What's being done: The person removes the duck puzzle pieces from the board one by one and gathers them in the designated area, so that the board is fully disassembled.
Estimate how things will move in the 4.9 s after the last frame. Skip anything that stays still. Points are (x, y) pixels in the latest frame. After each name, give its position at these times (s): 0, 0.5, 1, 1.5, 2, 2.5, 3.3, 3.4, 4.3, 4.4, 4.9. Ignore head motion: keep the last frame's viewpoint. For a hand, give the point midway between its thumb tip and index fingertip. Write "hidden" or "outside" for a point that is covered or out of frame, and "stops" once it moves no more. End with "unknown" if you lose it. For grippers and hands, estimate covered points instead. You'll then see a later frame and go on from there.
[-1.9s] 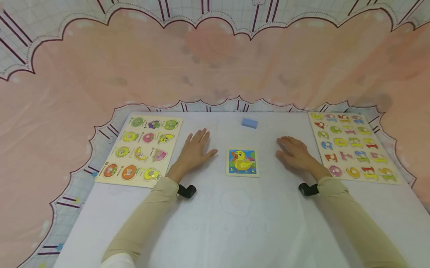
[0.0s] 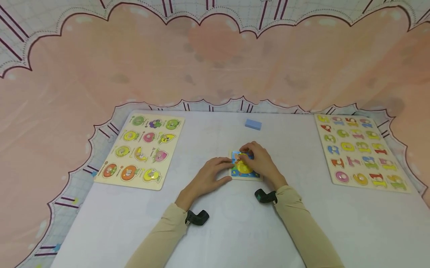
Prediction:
blue corner puzzle piece with orange beak: (236, 155) (238, 154) (247, 152) (260, 149) (268, 149) stops
right hand: (236, 154) (238, 151) (246, 148) (259, 144) (268, 145) (270, 147) (269, 147) (269, 147) (261, 145) (254, 147) (239, 154)

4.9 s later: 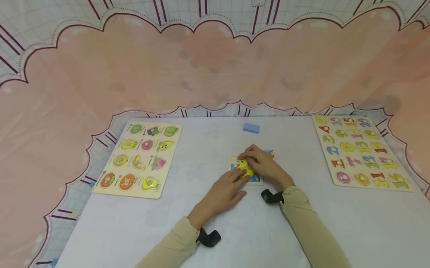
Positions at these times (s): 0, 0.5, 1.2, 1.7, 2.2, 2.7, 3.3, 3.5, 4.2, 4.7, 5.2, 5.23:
yellow duck head puzzle piece: (243, 161) (244, 161) (243, 161) (242, 160) (248, 157) (256, 154) (266, 152) (270, 152) (279, 154) stops
right hand: (238, 158) (238, 159) (238, 158) (237, 154) (243, 152) (252, 149) (262, 147) (266, 147) (276, 149) stops

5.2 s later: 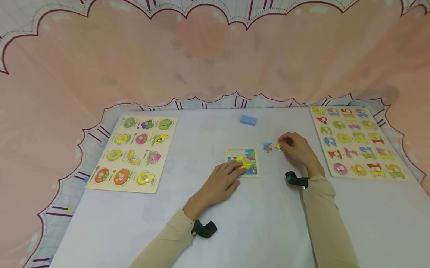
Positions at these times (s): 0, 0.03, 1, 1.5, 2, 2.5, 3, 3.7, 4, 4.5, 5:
blue corner puzzle piece with green patch: (250, 153) (250, 153) (250, 153) (250, 153) (250, 153) (250, 151) (250, 150) (259, 146) (266, 145) (278, 141) (286, 141)
right hand: (276, 142) (276, 141) (261, 142) (245, 152) (244, 154) (244, 149) (244, 151) (253, 147) (258, 145) (270, 142) (277, 142)

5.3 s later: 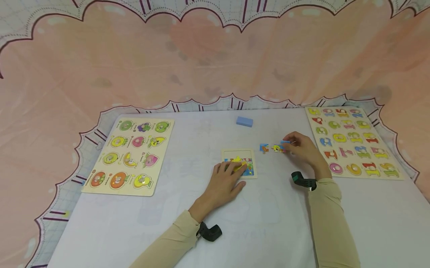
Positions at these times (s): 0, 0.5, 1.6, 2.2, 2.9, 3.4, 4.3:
left hand: (241, 174) (241, 174) (224, 160) unknown
right hand: (278, 143) (285, 143) (286, 140) (261, 142) (231, 155) (227, 160) (228, 159)

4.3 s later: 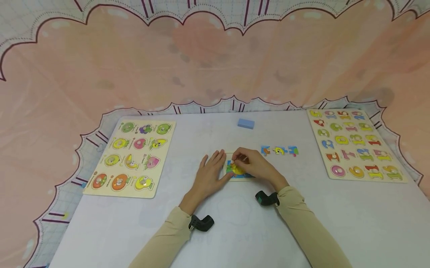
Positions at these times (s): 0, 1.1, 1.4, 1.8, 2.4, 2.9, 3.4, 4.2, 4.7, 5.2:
blue and yellow duck chest puzzle piece: (231, 165) (251, 160) (256, 159) (261, 159) (266, 160) (267, 160) (266, 161) hidden hidden hidden
right hand: (229, 161) (248, 156) (253, 156) (257, 156) (262, 157) (263, 157) (261, 155) (244, 157) (238, 162) (239, 161)

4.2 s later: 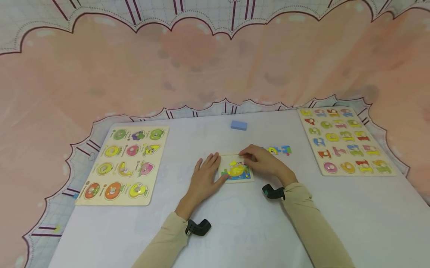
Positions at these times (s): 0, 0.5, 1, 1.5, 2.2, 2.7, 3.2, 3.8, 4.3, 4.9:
yellow duck body puzzle piece: (234, 167) (234, 167) (235, 167) (235, 166) (234, 165) (231, 167) (230, 167) (237, 164) (249, 160) (259, 158)
right hand: (238, 158) (232, 164) (233, 163) (233, 162) (231, 161) (226, 162) (225, 163) (232, 159) (243, 155) (254, 152)

